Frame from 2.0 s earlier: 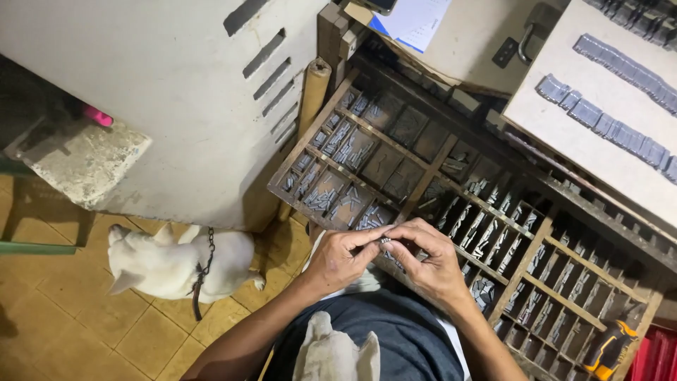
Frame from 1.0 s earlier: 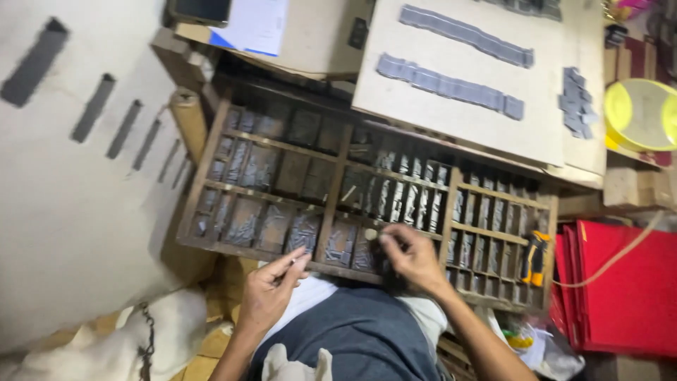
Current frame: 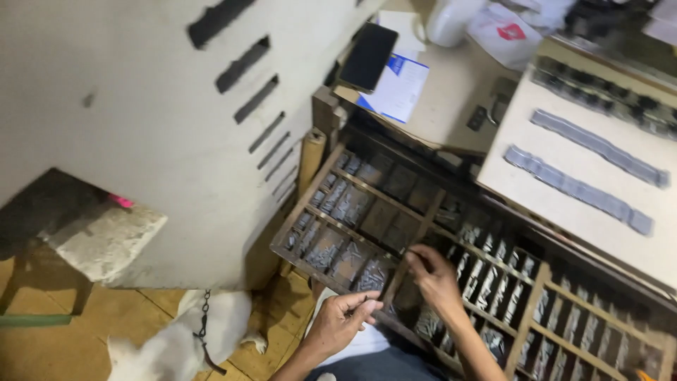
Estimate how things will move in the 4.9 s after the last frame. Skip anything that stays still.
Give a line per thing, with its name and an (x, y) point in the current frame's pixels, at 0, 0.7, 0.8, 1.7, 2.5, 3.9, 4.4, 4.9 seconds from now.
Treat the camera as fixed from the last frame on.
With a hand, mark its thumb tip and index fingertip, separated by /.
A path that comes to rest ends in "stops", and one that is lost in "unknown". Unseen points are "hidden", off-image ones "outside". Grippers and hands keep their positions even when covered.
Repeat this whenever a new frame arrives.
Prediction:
small bunch of metal type: (377, 300) (365, 288) (374, 292) (419, 313) (420, 320) hidden hidden hidden
short line of grey metal type: (641, 222) (641, 222) (641, 222) (641, 222) (641, 222) (632, 223) (646, 241) (555, 274)
left hand: (372, 301)/(381, 292) (365, 290)/(373, 283) (373, 294)/(382, 286) (417, 322)/(423, 310) (421, 323)/(405, 331) (335, 214)/(330, 203) (436, 241)/(442, 221) (536, 311)/(569, 297)
right hand: (409, 256)/(407, 252) (396, 245)/(411, 226) (408, 266)/(425, 243) (494, 305)/(499, 302) (426, 328)/(425, 314) (629, 233)/(621, 220) (641, 252)/(648, 217) (565, 328)/(576, 315)

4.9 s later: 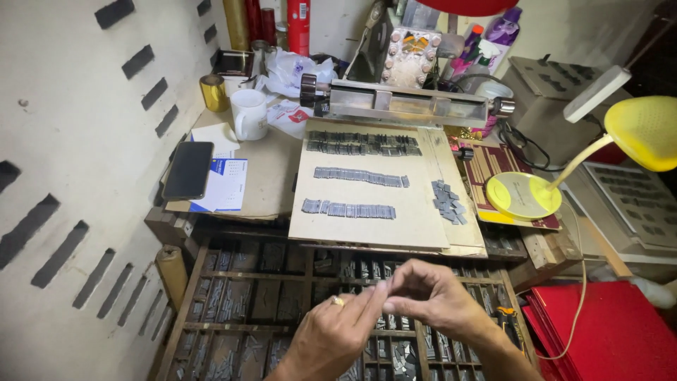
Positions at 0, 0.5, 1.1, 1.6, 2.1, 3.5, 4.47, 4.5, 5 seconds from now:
short line of grey metal type: (379, 269) (347, 320) (323, 336) (325, 332) (338, 327) outside (275, 376) (275, 376) (269, 372)
thin grey metal spacer: hidden hidden (399, 205) (406, 215) (403, 223) hidden hidden hidden hidden
left hand: (373, 306)/(383, 283) (337, 325)/(344, 309) (325, 343)/(323, 327) (328, 342)/(327, 323) (341, 336)/(342, 320) outside/(253, 374) (270, 375)/(272, 360) (270, 375)/(273, 360) (267, 380)/(264, 363)
right hand: (388, 308)/(390, 294) (412, 244)/(406, 228) (404, 210)/(397, 212) (430, 199)/(433, 203) (409, 227)/(407, 225) (205, 351)/(192, 341) (271, 380)/(269, 372) (271, 379)/(269, 373) (273, 372)/(271, 370)

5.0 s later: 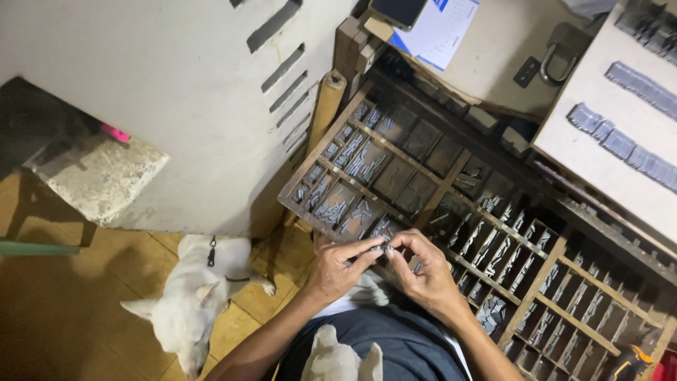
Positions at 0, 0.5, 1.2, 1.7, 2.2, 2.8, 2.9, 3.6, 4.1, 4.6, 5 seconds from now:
short line of grey metal type: (380, 248) (371, 246) (370, 244) (387, 257) (440, 272) (435, 277) (431, 273) (398, 260) (451, 262) (461, 250) (454, 260)
left hand: (377, 254)/(382, 239) (375, 250)/(380, 244) (377, 246)/(382, 238) (391, 263)/(396, 254) (442, 275)/(452, 268) (439, 276)/(450, 267) (434, 277)/(443, 264) (403, 269)/(406, 259) (451, 269)/(460, 256) (461, 256)/(468, 242) (450, 262)/(460, 249)
right hand: (389, 253)/(387, 250) (398, 241)/(397, 241) (400, 226)/(415, 203) (471, 274)/(471, 268) (496, 259)/(497, 252) (443, 280)/(444, 273) (452, 276)/(449, 269) (445, 229)/(441, 216) (492, 248)/(494, 243) (470, 268)/(467, 247) (452, 271)/(458, 255)

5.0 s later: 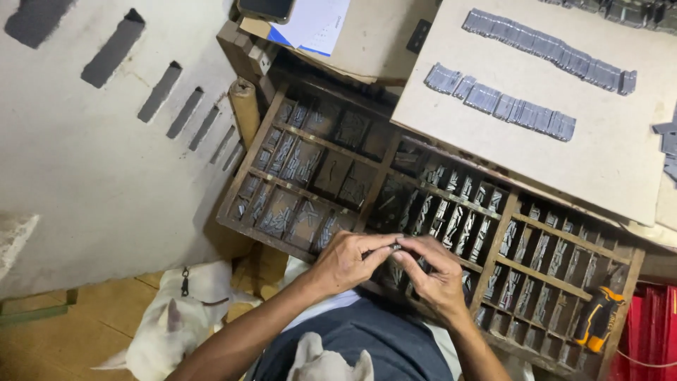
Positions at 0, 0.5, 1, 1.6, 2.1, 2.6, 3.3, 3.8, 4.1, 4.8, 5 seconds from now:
left hand: (390, 250)/(399, 234) (307, 226)/(307, 211) (298, 220)/(301, 211) (320, 249)/(325, 244) (315, 271)/(326, 262) (324, 271)/(334, 258) (325, 273)/(336, 261) (316, 277)/(332, 264) (317, 278)/(332, 265) (309, 280)/(326, 262) (322, 271)/(332, 261)
right hand: (396, 258)/(398, 240) (342, 182)/(343, 177) (299, 150)/(298, 149) (303, 189)/(306, 186) (301, 210)/(301, 204) (276, 223)/(284, 213) (297, 197)/(301, 194) (280, 215)/(279, 213) (272, 206)/(269, 205) (297, 209)/(296, 207) (312, 202)/(308, 199)

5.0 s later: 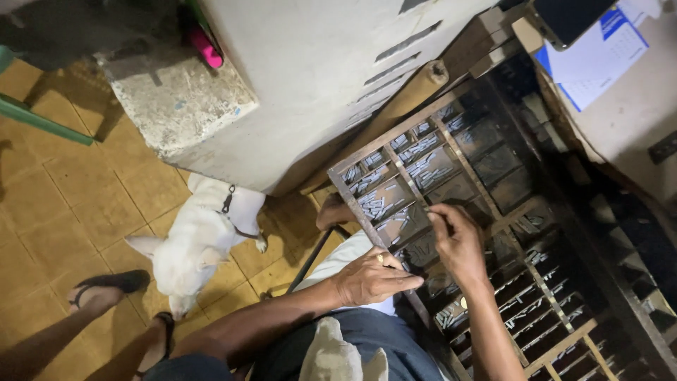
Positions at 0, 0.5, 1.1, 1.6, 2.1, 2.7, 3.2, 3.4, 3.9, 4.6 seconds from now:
left hand: (404, 282)/(421, 280) (402, 280)/(419, 280) (400, 287)/(420, 281) (388, 290)/(416, 279) (399, 278)/(418, 279) (401, 276)/(420, 280) (406, 280)/(422, 278) stops
right hand: (432, 215)/(428, 210) (441, 195)/(440, 191) (381, 218)/(391, 215) (374, 221)/(377, 222) (432, 216)/(433, 208) (424, 212)/(428, 209) (425, 195)/(423, 190) (399, 213)/(397, 208) (391, 213)/(394, 207) (384, 216)/(389, 212)

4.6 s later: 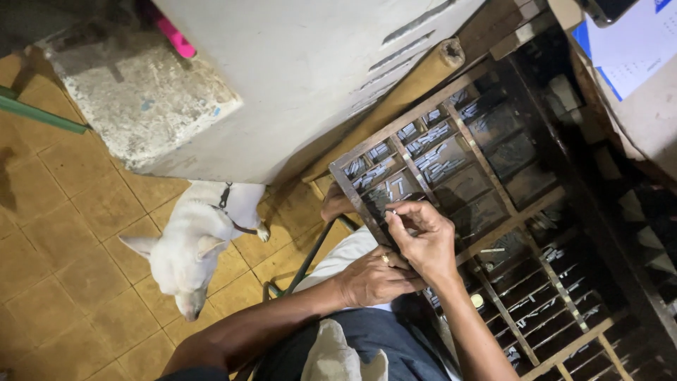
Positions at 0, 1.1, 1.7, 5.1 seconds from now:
left hand: (413, 289)/(418, 289) (460, 307)/(477, 288) (440, 283)/(454, 266) unknown
right hand: (390, 217)/(395, 213) (481, 314)/(477, 299) (481, 277)/(472, 271) outside

